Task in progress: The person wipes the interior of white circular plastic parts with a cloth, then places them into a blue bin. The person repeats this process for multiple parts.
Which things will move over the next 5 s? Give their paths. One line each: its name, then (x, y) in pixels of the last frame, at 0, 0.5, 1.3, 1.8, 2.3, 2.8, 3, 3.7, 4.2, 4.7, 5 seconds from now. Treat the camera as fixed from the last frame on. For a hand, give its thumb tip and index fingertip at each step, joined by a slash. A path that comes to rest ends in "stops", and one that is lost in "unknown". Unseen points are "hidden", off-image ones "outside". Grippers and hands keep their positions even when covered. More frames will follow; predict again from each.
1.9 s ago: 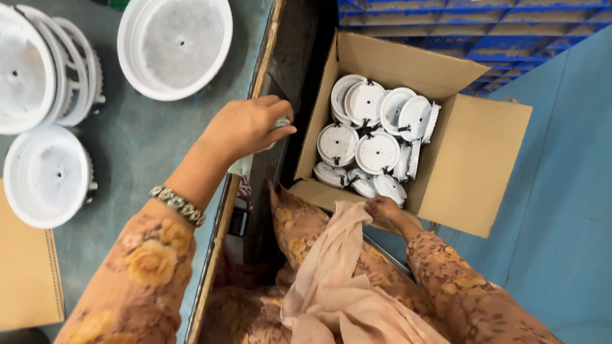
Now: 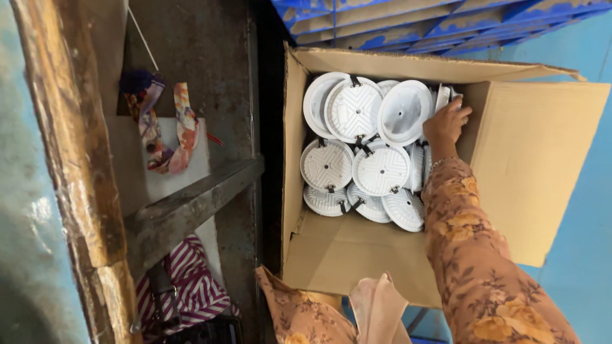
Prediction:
pair of white round plastic parts: (444, 101) (448, 106) (446, 213) outside outside outside stops
right hand: (437, 117)/(464, 95) (423, 123)/(454, 97) (467, 209)/(478, 191) outside/(463, 340) outside outside outside/(316, 332) outside outside outside outside

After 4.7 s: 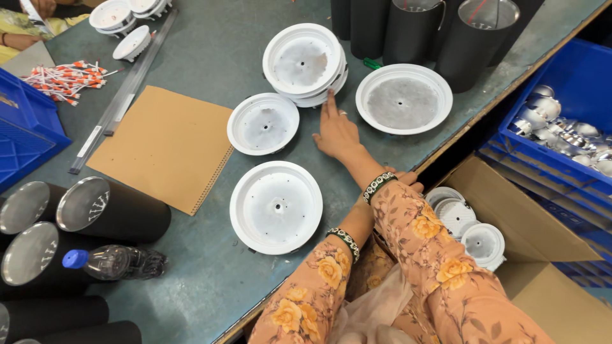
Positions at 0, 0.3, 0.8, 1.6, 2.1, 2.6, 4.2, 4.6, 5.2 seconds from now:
white round plastic part with black clips: (445, 272) (445, 272) (445, 272) (445, 272) (445, 272) (445, 272) (445, 272) (470, 263) (499, 251)
white round plastic part: hidden hidden hidden hidden hidden hidden (494, 278) (503, 271) (471, 242)
right hand: (315, 139)/(327, 101) (315, 139)/(327, 105) (317, 140)/(325, 118) (318, 125)/(323, 109) (317, 124)/(319, 112) (348, 166)/(346, 160) (482, 263)/(476, 282) (484, 256)/(484, 273) (510, 259)/(503, 253)

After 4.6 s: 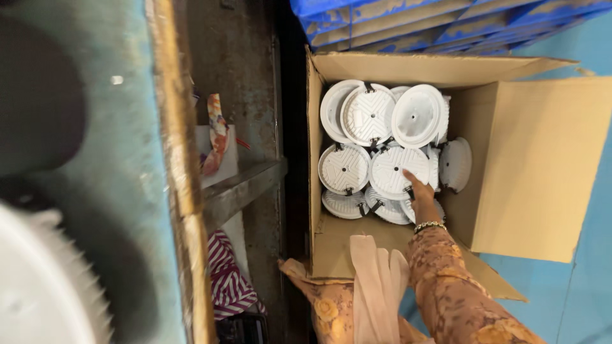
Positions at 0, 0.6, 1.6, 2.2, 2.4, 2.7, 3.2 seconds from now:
white round plastic part with black clips: (399, 172) (405, 209) outside outside outside outside outside
white round plastic part: (430, 169) (368, 244) outside outside stops
left hand: (258, 332)/(258, 311) outside outside outside outside outside outside
right hand: (404, 170)/(416, 179) (417, 249)/(409, 224) outside outside outside outside outside

